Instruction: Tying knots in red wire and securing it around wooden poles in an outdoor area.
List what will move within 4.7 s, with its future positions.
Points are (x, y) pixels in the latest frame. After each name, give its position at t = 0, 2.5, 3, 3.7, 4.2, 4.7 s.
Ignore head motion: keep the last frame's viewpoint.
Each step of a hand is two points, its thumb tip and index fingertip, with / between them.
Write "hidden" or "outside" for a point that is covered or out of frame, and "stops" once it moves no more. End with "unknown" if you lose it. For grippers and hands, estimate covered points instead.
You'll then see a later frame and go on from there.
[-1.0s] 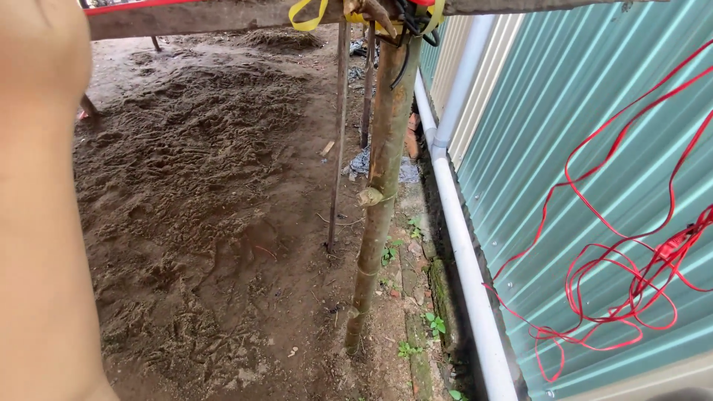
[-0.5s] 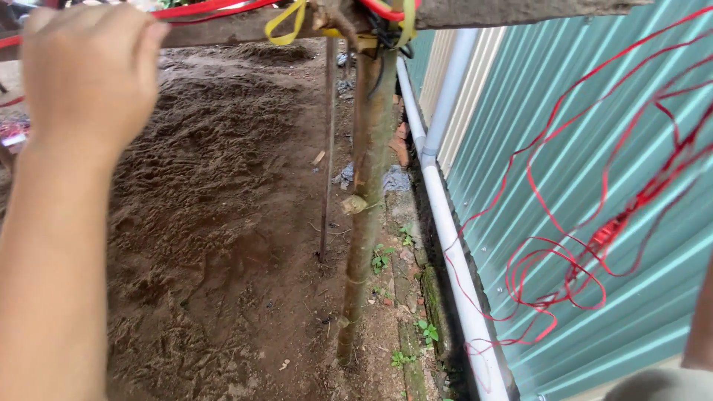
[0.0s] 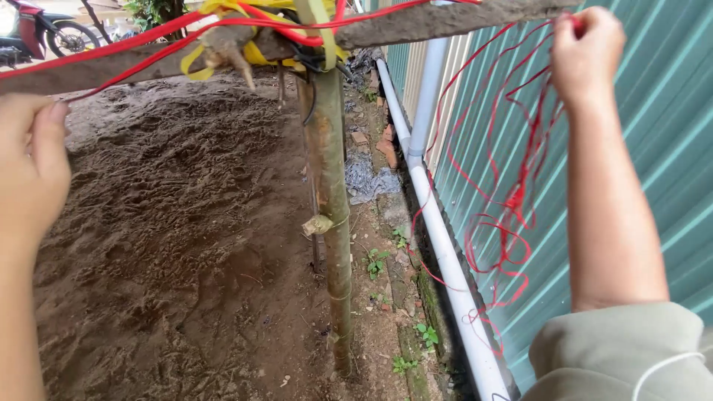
tangled red wire: (513, 206) (353, 145) (363, 126) (367, 101) (361, 89) (351, 96)
right hand: (565, 18)/(566, 35) (336, 136)/(337, 136) (359, 122)/(360, 118) (354, 93)/(353, 90) (354, 75)/(352, 74) (350, 76)/(357, 79)

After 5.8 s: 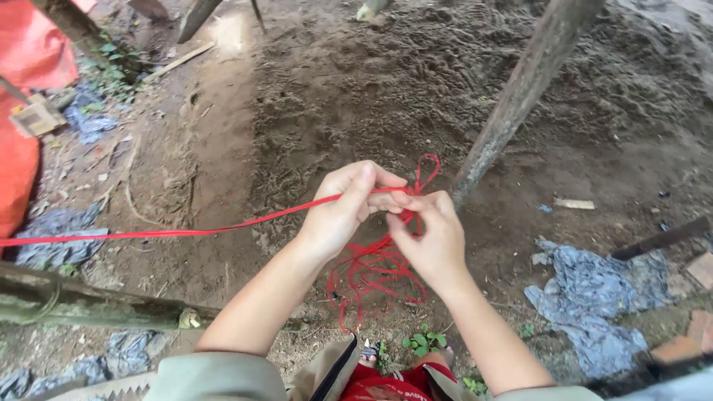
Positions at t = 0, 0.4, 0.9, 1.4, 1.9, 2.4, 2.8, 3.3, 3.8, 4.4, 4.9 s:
tangled red wire: (379, 254) (446, 222) (442, 223) (449, 237) (434, 226) (420, 238) (420, 235) (430, 251) (413, 256) (389, 251) (391, 270)
left hand: (370, 167)/(401, 183) (337, 155)/(381, 158) (447, 236)/(439, 231) (454, 224)/(445, 228) (406, 246)/(399, 242) (403, 255)/(399, 254) (418, 254)/(399, 245) (413, 246)/(404, 243) (435, 252)/(399, 220) (408, 273)/(383, 228) (404, 279)/(380, 236)
right hand: (391, 220)/(402, 208) (444, 209)/(438, 177) (460, 195)/(450, 175) (453, 224)/(439, 195) (456, 191)/(448, 166) (441, 219)/(424, 193) (442, 224)/(435, 201) (452, 241)/(446, 235) (443, 260)/(433, 248) (423, 269)/(415, 263) (412, 278)/(407, 275)

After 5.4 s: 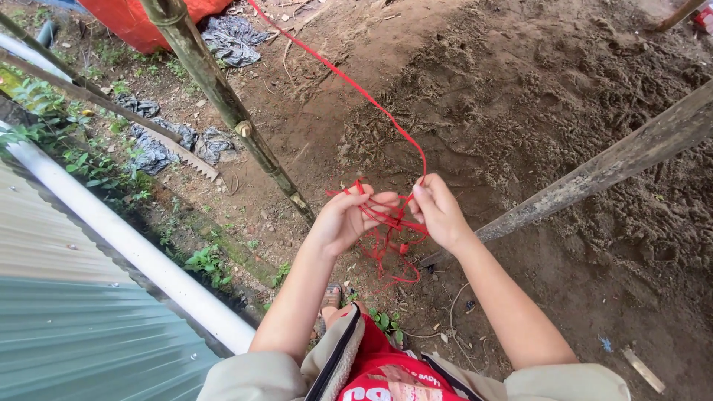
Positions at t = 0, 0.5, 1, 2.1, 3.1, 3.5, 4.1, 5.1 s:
tangled red wire: (390, 221) (394, 220) (399, 226) (447, 245) (435, 261) (439, 257) (430, 264) (477, 306)
left hand: (369, 195)/(373, 192) (357, 216)/(351, 215) (331, 248)/(327, 253) (429, 233)/(420, 195) (436, 220)/(433, 232) (437, 206)/(437, 229) (449, 189)/(442, 209) (334, 73)/(373, 95)
right hand: (417, 187)/(413, 192) (476, 150)/(469, 151) (491, 144)/(482, 147) (505, 149)/(496, 154) (505, 202)/(517, 187) (509, 221)/(505, 215) (464, 248)/(459, 238) (486, 307)/(492, 319)

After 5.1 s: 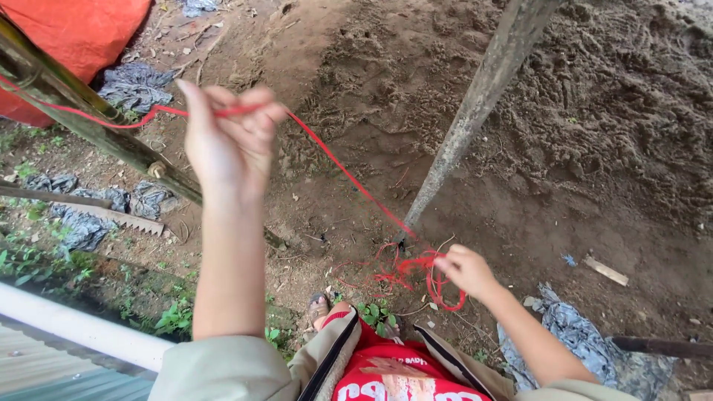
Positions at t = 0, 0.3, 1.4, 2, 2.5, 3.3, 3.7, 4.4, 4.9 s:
tangled red wire: (414, 262) (487, 250) (477, 226) (461, 220) (443, 219) (446, 205) (453, 216) (436, 229) (431, 234)
left hand: (182, 87)/(230, 96) (147, 116)/(173, 115) (469, 230)/(478, 197) (447, 213)/(456, 199) (406, 199)/(413, 201) (389, 219)/(393, 229) (382, 196)/(425, 227) (415, 185)/(432, 193) (416, 210)/(427, 189)
right hand: (439, 262)/(448, 271) (536, 229)/(542, 252) (483, 223)/(486, 226) (469, 211)/(469, 208) (465, 205)/(465, 207) (507, 180)/(505, 184) (490, 184)/(491, 188) (455, 251)/(463, 246) (469, 265)/(455, 261)

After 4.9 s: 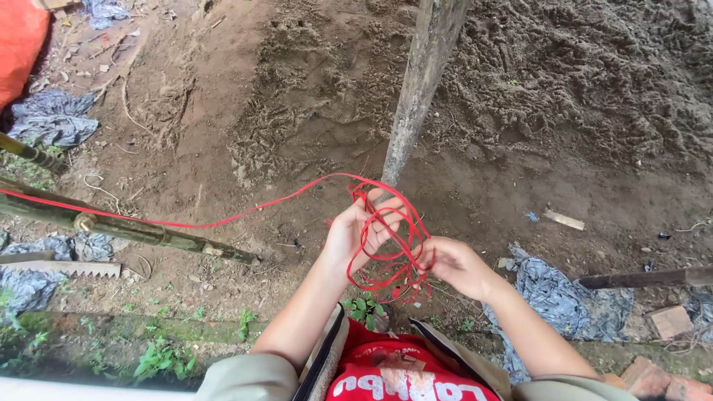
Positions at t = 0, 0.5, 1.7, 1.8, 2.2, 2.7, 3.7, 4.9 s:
tangled red wire: (392, 239) (382, 233) (356, 244) (349, 241) (346, 236) (360, 237) (371, 236) (370, 215)
left hand: (372, 217)/(380, 193) (379, 232)/(380, 181) (342, 211)/(346, 185) (336, 203)/(340, 186) (320, 204)/(327, 198) (332, 217)/(339, 215) (322, 200)/(326, 205) (330, 200)/(338, 200)
right hand: (434, 266)/(421, 260) (425, 232)/(400, 241) (491, 179)/(479, 188) (515, 170)/(498, 175) (690, 98)/(644, 108) outside/(700, 74) (446, 194)/(446, 171) (402, 230)/(392, 229)

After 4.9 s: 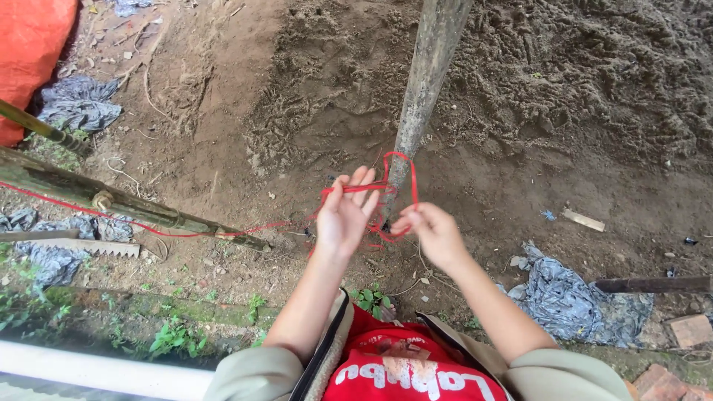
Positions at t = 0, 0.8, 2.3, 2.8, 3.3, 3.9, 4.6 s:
tangled red wire: (377, 198) (359, 218) (297, 204) (308, 225) (327, 208) (293, 177) (368, 177)
left hand: (337, 181)/(345, 181) (336, 208)/(346, 203) (226, 147)/(260, 123) (239, 152)/(265, 135) (283, 189)/(300, 199) (309, 188)/(267, 156) (377, 179)/(367, 170)
right hand: (409, 214)/(399, 213) (423, 189)/(406, 190) (343, 230)/(346, 206) (356, 238)/(350, 236) (374, 156)/(368, 151) (355, 101)/(374, 106) (333, 143)/(350, 121)

